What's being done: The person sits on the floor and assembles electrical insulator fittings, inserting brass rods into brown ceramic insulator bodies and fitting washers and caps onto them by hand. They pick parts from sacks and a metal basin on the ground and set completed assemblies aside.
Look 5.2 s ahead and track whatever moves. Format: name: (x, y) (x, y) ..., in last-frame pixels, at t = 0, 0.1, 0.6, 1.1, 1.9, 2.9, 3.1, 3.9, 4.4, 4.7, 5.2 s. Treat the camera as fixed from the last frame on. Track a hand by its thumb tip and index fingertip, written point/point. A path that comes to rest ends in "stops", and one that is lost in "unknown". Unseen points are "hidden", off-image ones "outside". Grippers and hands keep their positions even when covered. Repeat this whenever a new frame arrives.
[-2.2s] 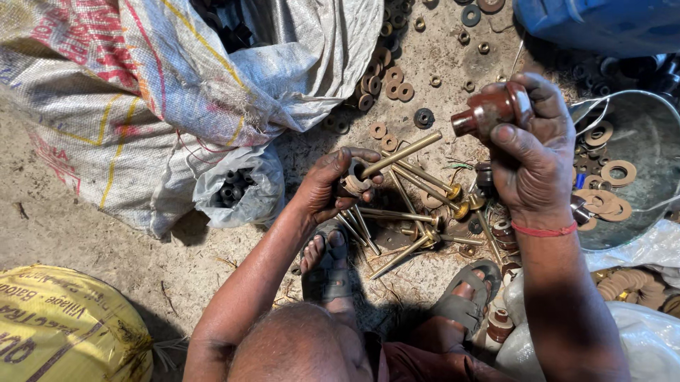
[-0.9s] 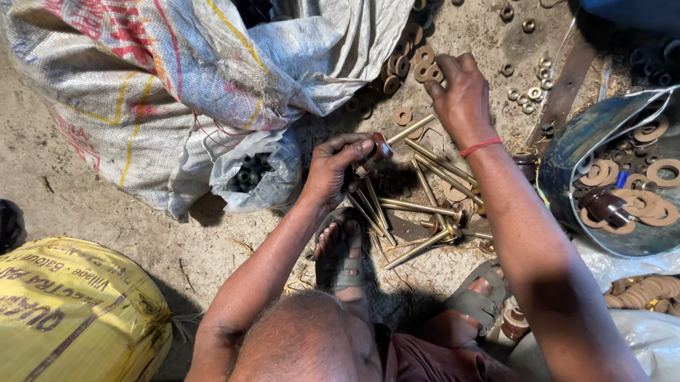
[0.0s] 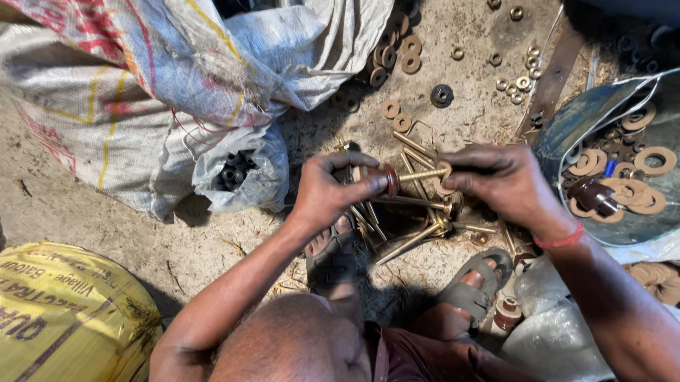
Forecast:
brass rod: (414, 176) (435, 199) (405, 160) (365, 142) (339, 130) (355, 111) (377, 126) (407, 156) (421, 165) (425, 186) (455, 190)
brown ceramic insulator: (382, 180) (400, 201) (375, 177) (342, 177) (325, 172) (337, 155) (362, 156) (366, 178) (378, 183) (378, 192) (402, 195)
small cork washer: (443, 175) (419, 200) (389, 168) (352, 162) (331, 152) (344, 134) (363, 144) (383, 168) (396, 175) (402, 190) (425, 194)
small metal washer: hidden hidden hidden (371, 106) hidden (334, 132) (367, 140) (389, 166) (402, 172) (407, 189) hidden
black rubber grommet: hidden hidden hidden hidden hidden hidden hidden (454, 135) (455, 155) (461, 183) (441, 190)
left hand: (382, 183)/(377, 167) (392, 196)/(385, 176) (366, 172)/(366, 167) (326, 171)/(335, 167) (305, 166)/(322, 162) (318, 153)/(334, 148) (330, 160)/(341, 153) (351, 175)/(361, 165) (366, 182)/(372, 169) (374, 192)/(375, 176) (400, 201)/(394, 177)
right hand: (444, 187)/(437, 163) (425, 204)/(420, 181) (421, 112)/(417, 105) (371, 105)/(375, 97) (355, 106)/(352, 93) (347, 129)/(342, 123) (283, 162)/(274, 154) (459, 143)/(466, 122) (460, 172)/(459, 140) (470, 195)/(468, 172) (443, 202)/(438, 182)

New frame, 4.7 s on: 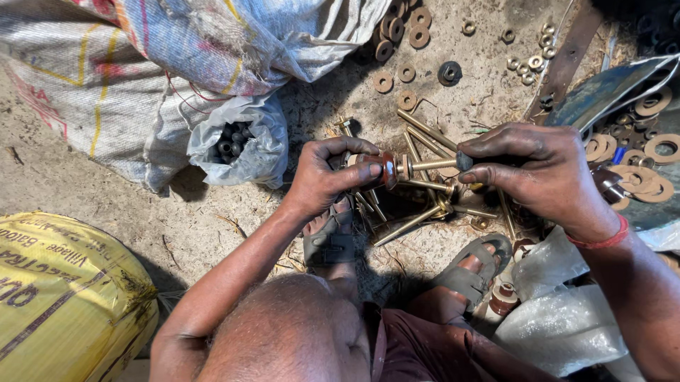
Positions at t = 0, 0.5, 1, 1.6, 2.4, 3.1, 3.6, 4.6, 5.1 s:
brass rod: (427, 164) (458, 169) (393, 92) (412, 104) (424, 108) (424, 119) (428, 122) (420, 128) (395, 123)
brown ceramic insulator: (378, 170) (403, 174) (355, 134) (371, 132) (371, 135) (368, 138) (372, 141) (372, 143) (347, 144)
small cork washer: (403, 168) (427, 172) (368, 120) (385, 120) (388, 125) (387, 130) (392, 132) (374, 133) (366, 133)
black rubber grommet: (464, 161) (443, 170) (377, 109) (398, 113) (399, 120) (399, 127) (404, 130) (405, 133) (374, 131)
brass cap: hidden hidden hidden (427, 91) (412, 114) (411, 124) (416, 126) (416, 130) (385, 127)
small brass nut: hidden hidden hidden hidden (470, 82) (439, 114) (444, 117) (439, 124) (422, 117)
left hand: (374, 168)/(375, 153) (400, 178)/(395, 155) (337, 124)/(355, 123) (355, 124)/(368, 124) (359, 127)/(367, 125) (360, 132)/(360, 127) (364, 134)/(366, 128) (362, 138)/(360, 130) (337, 138)/(339, 129)
right hand: (473, 174)/(472, 149) (445, 182)/(441, 162) outside (428, 106)/(427, 75) (473, 92)/(473, 82) (446, 121)/(441, 114) (460, 107)/(452, 101) (442, 114)/(443, 132) (433, 108)/(429, 117)

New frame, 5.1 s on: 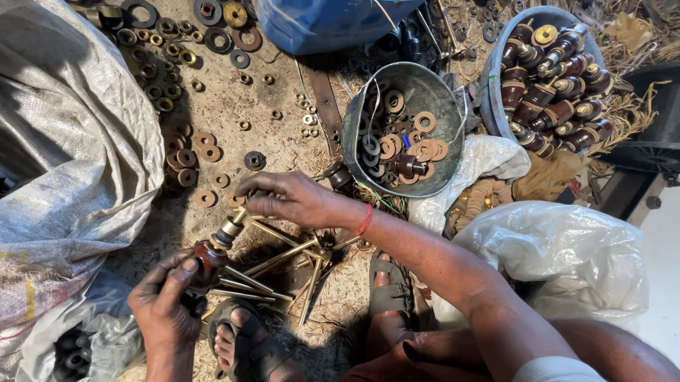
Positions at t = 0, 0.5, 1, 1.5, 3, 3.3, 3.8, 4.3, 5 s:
small brass nut: (242, 210) (253, 216) (250, 219) (257, 218) hidden hidden hidden hidden hidden
brass rod: (273, 213) (273, 213) (273, 213) (273, 213) (273, 213) (244, 210) (231, 205) (234, 243) (221, 240)
left hand: (190, 266)/(191, 256) (194, 266)/(196, 254) (192, 268)/(196, 255) (194, 268)/(200, 254) (211, 240)/(212, 231) (203, 241)/(205, 232) (214, 223)/(237, 216) (212, 249)/(221, 267) (203, 266)/(212, 278)
right hand: (241, 201)/(251, 204) (249, 217)/(253, 216) (247, 202)/(240, 193) (252, 209)/(244, 195) unknown

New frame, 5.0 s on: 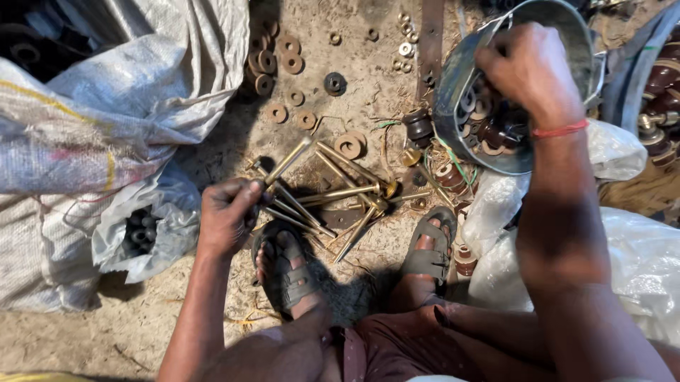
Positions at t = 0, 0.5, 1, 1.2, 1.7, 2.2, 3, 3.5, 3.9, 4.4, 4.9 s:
brass rod: (287, 162) (298, 160) (317, 152) (310, 145) (228, 121) (205, 137) (281, 120) (275, 161) (227, 177) (254, 174) (261, 182)
large cork washer: hidden (542, 56) (343, 131) (305, 125) (226, 184) (203, 193) hidden hidden hidden hidden hidden
short brown ceramic collar: hidden hidden hidden hidden hidden hidden (278, 70) (251, 182) (219, 192) (227, 199) (237, 210)
left hand: (262, 183)/(267, 197) (270, 183)/(271, 199) (288, 172)/(297, 191) (273, 163)/(287, 185) (228, 170)/(250, 168) (192, 185)/(236, 184) (261, 157)/(277, 178) (223, 162)/(264, 155) (203, 189)/(240, 170) (210, 198)/(236, 179) (227, 202)/(245, 187)
right hand: (464, 64)/(477, 73) (529, 65)/(554, 47) (345, 167)/(333, 110) (298, 163)/(286, 103) unknown

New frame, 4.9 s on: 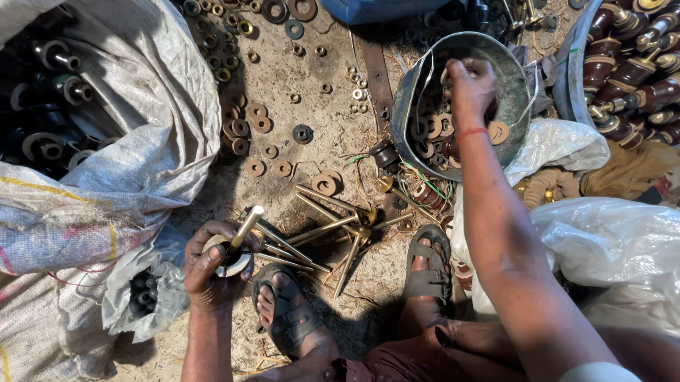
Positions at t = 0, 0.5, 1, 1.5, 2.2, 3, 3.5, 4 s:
brass rod: (245, 228) (275, 215) (300, 187) (305, 200) (215, 186) (222, 214) (242, 176) (296, 163)
short brown ceramic collar: (226, 257) (249, 246) (265, 224) (264, 241) (230, 243) (214, 256) (236, 233) (263, 233)
large cork washer: hidden (458, 60) (315, 156) (279, 214) (225, 227) (211, 248) (237, 223) (267, 222)
brown ceramic insulator: hidden hidden hidden hidden hidden hidden (221, 116) (272, 198)
left hand: (215, 250)/(232, 236) (237, 234)/(254, 227) (256, 205)/(265, 208) (254, 206)/(280, 210) (181, 225)/(232, 204) (174, 248)/(221, 228) (209, 208)/(239, 206) (233, 196)/(286, 196)
right hand: (447, 60)/(461, 57) (481, 41)/(473, 43) (325, 173)/(303, 141) (294, 230)/(270, 186) (330, 92)/(324, 93) unknown

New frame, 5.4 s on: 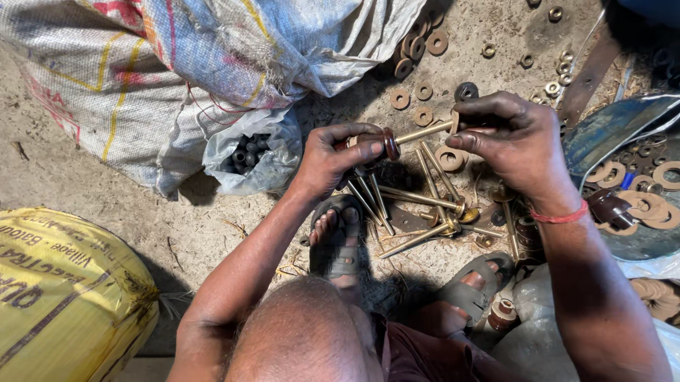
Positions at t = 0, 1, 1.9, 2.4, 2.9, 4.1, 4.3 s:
brass rod: (421, 134) (422, 147) (363, 104) (408, 121) (415, 154) (443, 158) (446, 181)
short brown ceramic collar: hidden hidden (331, 177) (358, 173) hidden hidden (364, 175)
large cork washer: hidden hidden (335, 170) (363, 169) hidden hidden (374, 175)
brown ceramic insulator: (378, 145) (386, 166) (342, 149) (375, 148) (375, 165) (393, 165) (398, 181)
small cork washer: (455, 122) (399, 159) (350, 128) (390, 135) (392, 160) (416, 161) (423, 182)
black rubber grommet: hidden hidden hidden hidden (475, 128) (478, 155) (471, 180)
left hand: (377, 149)/(378, 134) (376, 165)/(386, 159) (323, 140)/(345, 132) (365, 141)/(373, 137) (357, 162)/(386, 149) (388, 168)/(393, 154) (396, 188)/(396, 169)
right hand: (457, 139)/(461, 110) (242, 167)/(239, 160) (380, 86)/(383, 76) (421, 121)/(419, 98) (482, 128)/(475, 117) (484, 171)/(484, 145) (477, 195)/(475, 170)

